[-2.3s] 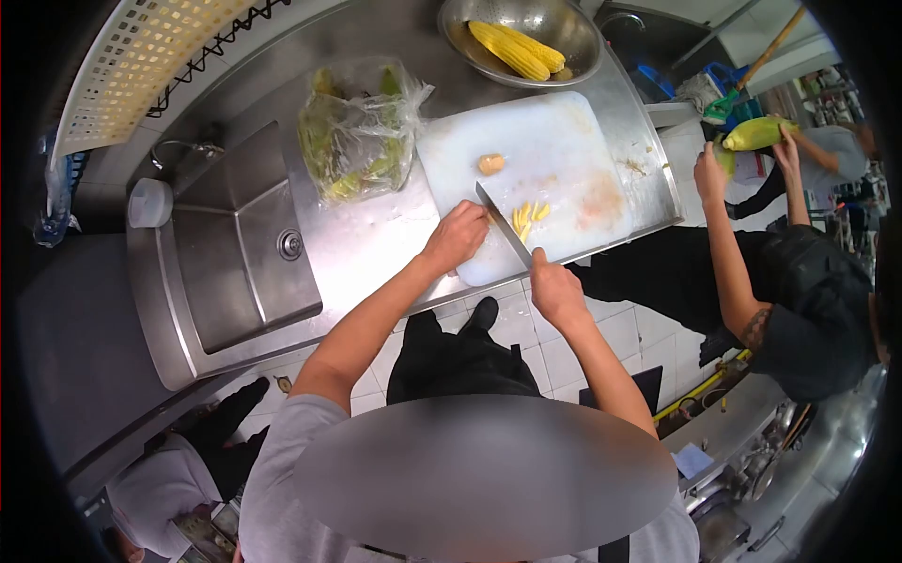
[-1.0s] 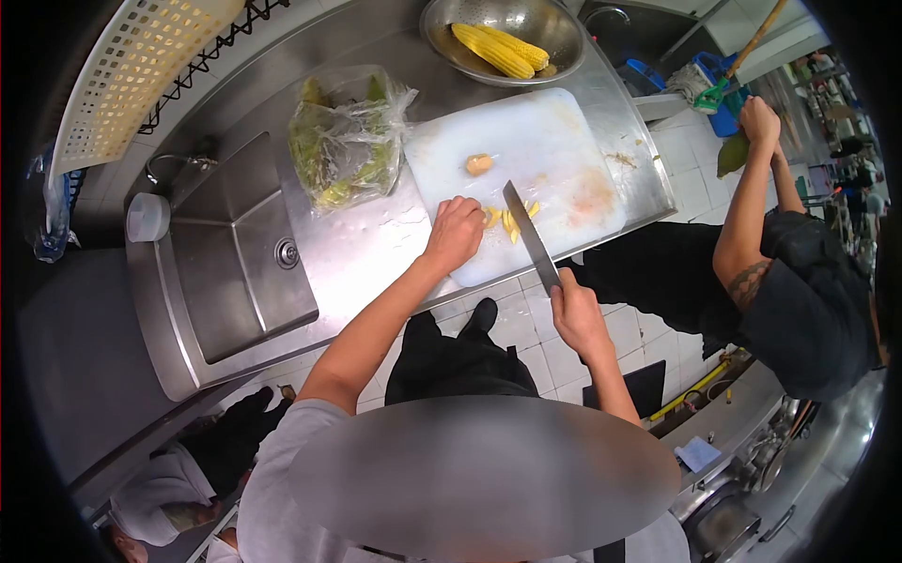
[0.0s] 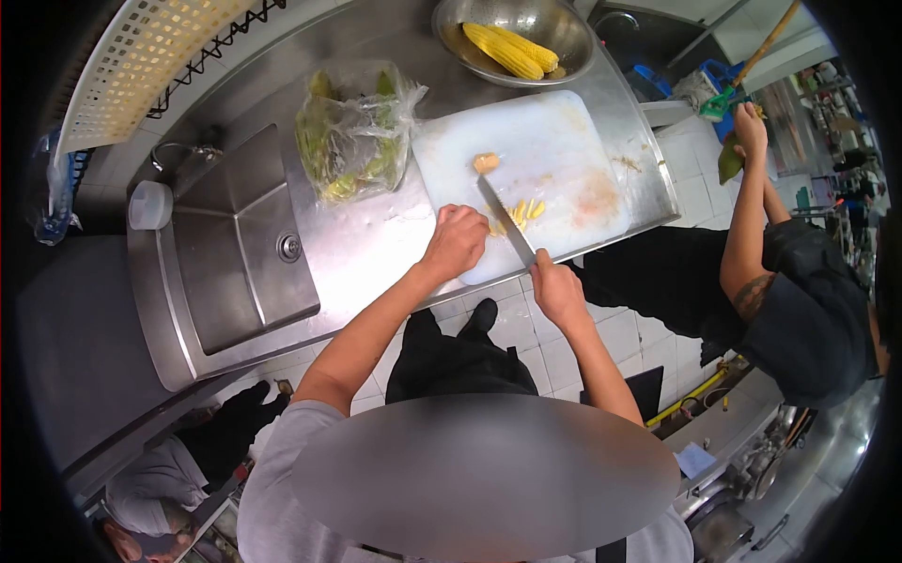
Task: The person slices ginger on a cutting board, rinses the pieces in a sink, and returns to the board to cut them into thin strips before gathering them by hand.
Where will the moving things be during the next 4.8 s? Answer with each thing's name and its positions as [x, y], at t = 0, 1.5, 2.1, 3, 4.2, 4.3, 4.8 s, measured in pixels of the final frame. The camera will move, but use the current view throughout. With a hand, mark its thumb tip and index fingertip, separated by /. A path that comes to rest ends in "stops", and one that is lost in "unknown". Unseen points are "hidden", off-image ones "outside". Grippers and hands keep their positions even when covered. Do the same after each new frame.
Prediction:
large kitchen knife: [514, 234] [520, 251] [494, 213] [486, 210] [488, 219] stops
peeled ginger chunk: [486, 163] [481, 223] [482, 223] [479, 224] [473, 223] stops
right hand: [536, 269]/[542, 265] [557, 298]/[555, 289] [520, 252]/[520, 241] [513, 253]/[513, 237] [508, 258]/[513, 251] stops

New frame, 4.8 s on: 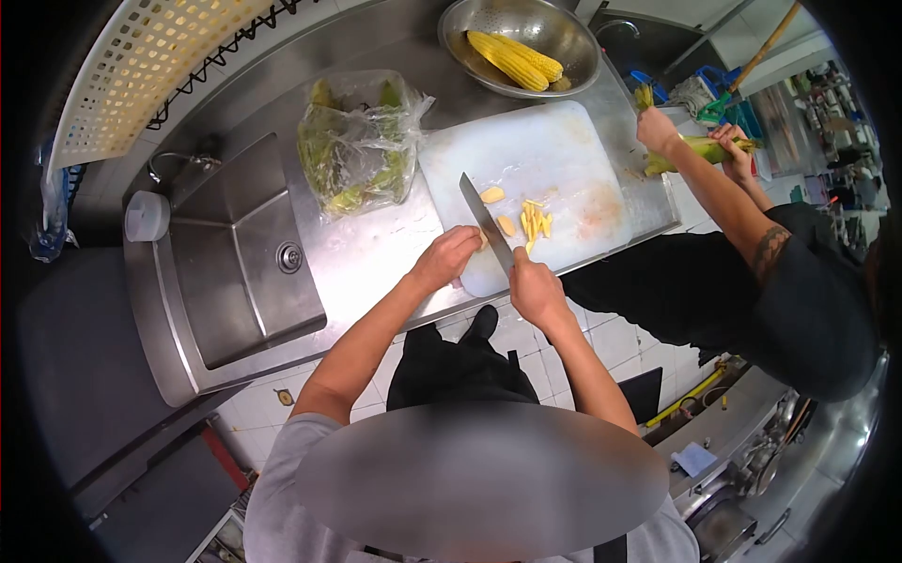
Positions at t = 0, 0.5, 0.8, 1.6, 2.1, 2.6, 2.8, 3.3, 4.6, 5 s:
large kitchen knife: [495, 235] [497, 248] [500, 251] [485, 233] [487, 228] [503, 205] [495, 204] [532, 254] [507, 280] [502, 272]
peeled ginger chunk: [481, 239] [480, 238] [481, 239] [478, 244] [474, 248] [478, 252] [479, 232] [481, 247] [476, 259] [480, 259]
left hand: [472, 251]/[480, 241] [472, 251]/[479, 244] [471, 250]/[479, 243] [470, 249]/[477, 242] [463, 258]/[471, 247] [469, 263]/[477, 246] [481, 243]/[481, 233] [478, 262]/[483, 240] [458, 268]/[470, 256] [468, 274]/[472, 263]
right hand: [518, 274]/[521, 267] [526, 291]/[527, 281] [532, 297]/[530, 281] [503, 268]/[511, 262] [494, 240]/[501, 234] [515, 222]/[521, 217] [503, 227]/[508, 218] [542, 275]/[549, 275] [529, 315]/[536, 310] [522, 309]/[528, 306]

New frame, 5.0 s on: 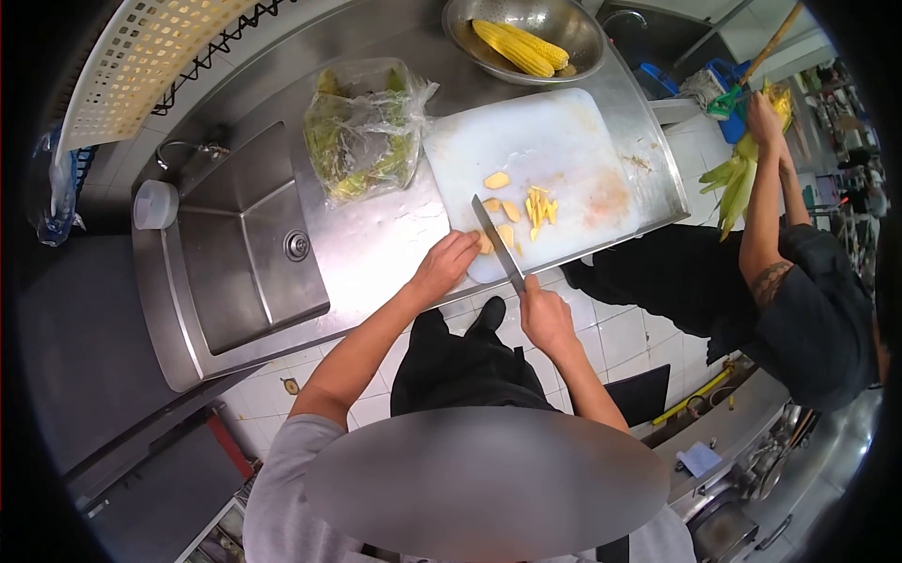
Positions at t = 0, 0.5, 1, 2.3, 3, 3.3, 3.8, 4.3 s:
large kitchen knife: [506, 258] [504, 263] [499, 259] [526, 251] [562, 233] [529, 256] [519, 244] [501, 246]
peeled ginger chunk: [483, 243] [482, 246] [481, 247] [505, 239] hidden hidden hidden hidden
left hand: [471, 259]/[476, 248] [470, 257]/[476, 250] [468, 260]/[475, 251] [500, 250]/[503, 243] [509, 215]/[515, 206] [462, 195]/[466, 188] [469, 246]/[476, 236] [468, 246]/[475, 236]
right hand: [525, 295]/[532, 292] [536, 307]/[535, 296] [529, 304]/[527, 286] [556, 297]/[555, 283] [571, 262]/[580, 260] [544, 286]/[551, 280] [544, 287]/[548, 279] [534, 285]/[531, 271]

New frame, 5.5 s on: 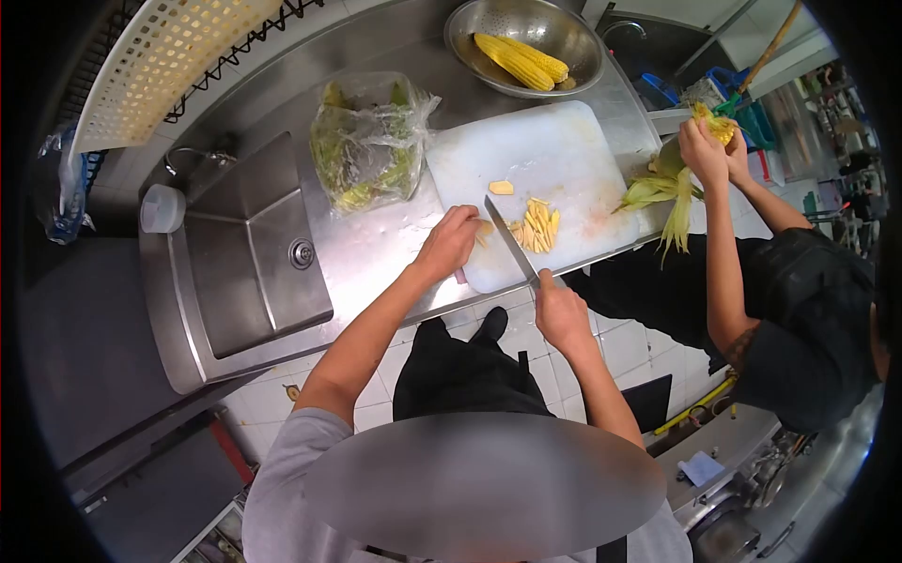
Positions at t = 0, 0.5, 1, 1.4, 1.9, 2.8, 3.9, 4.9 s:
large kitchen knife: [520, 256] [511, 253] [549, 259] [518, 266] [505, 262] [544, 243] [544, 272] [505, 241]
bunch of thin ginger strips: [536, 227] [536, 227] [536, 227] [536, 227] [536, 227] [541, 212] [542, 220] [483, 197]
left hand: [474, 235]/[481, 226] [472, 240]/[478, 232] [495, 187]/[501, 182] [465, 212]/[472, 197] [471, 255]/[475, 251] [503, 258]/[507, 235] [555, 236]/[552, 207] [464, 176]/[475, 172]
right hand: [542, 292]/[547, 284] [537, 291]/[536, 277] [554, 288]/[560, 281] [530, 291]/[535, 281] [533, 304]/[530, 287] [565, 285]/[561, 259] [541, 288]/[536, 283] [523, 286]/[529, 282]

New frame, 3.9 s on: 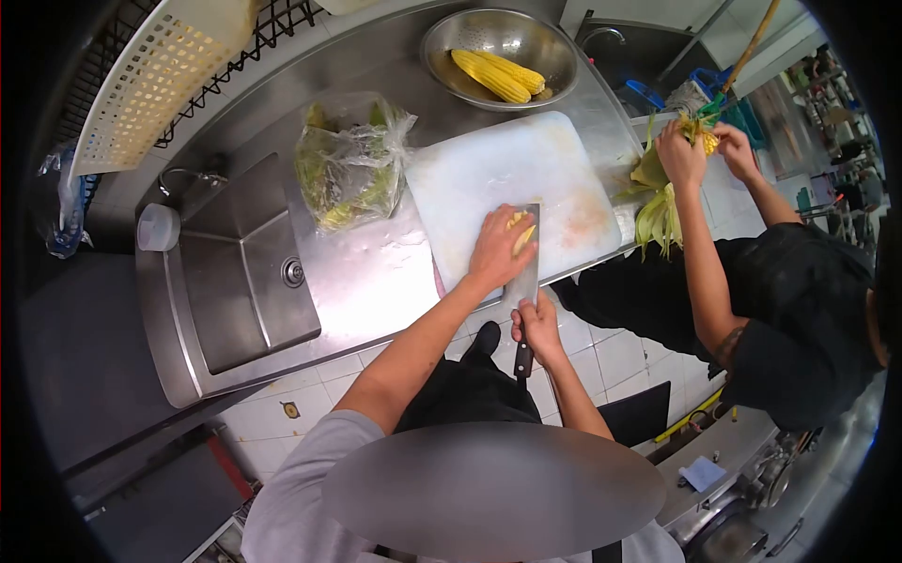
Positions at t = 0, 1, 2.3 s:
large kitchen knife: [523, 284] [480, 255] [568, 194]
bunch of thin ginger strips: [520, 232] [462, 212] [410, 246]
left hand: [533, 247]/[529, 219] [441, 193]/[452, 187] [395, 222]/[412, 215]
right hand: [521, 300]/[516, 295] [500, 298]/[506, 294] [496, 217]/[498, 211]

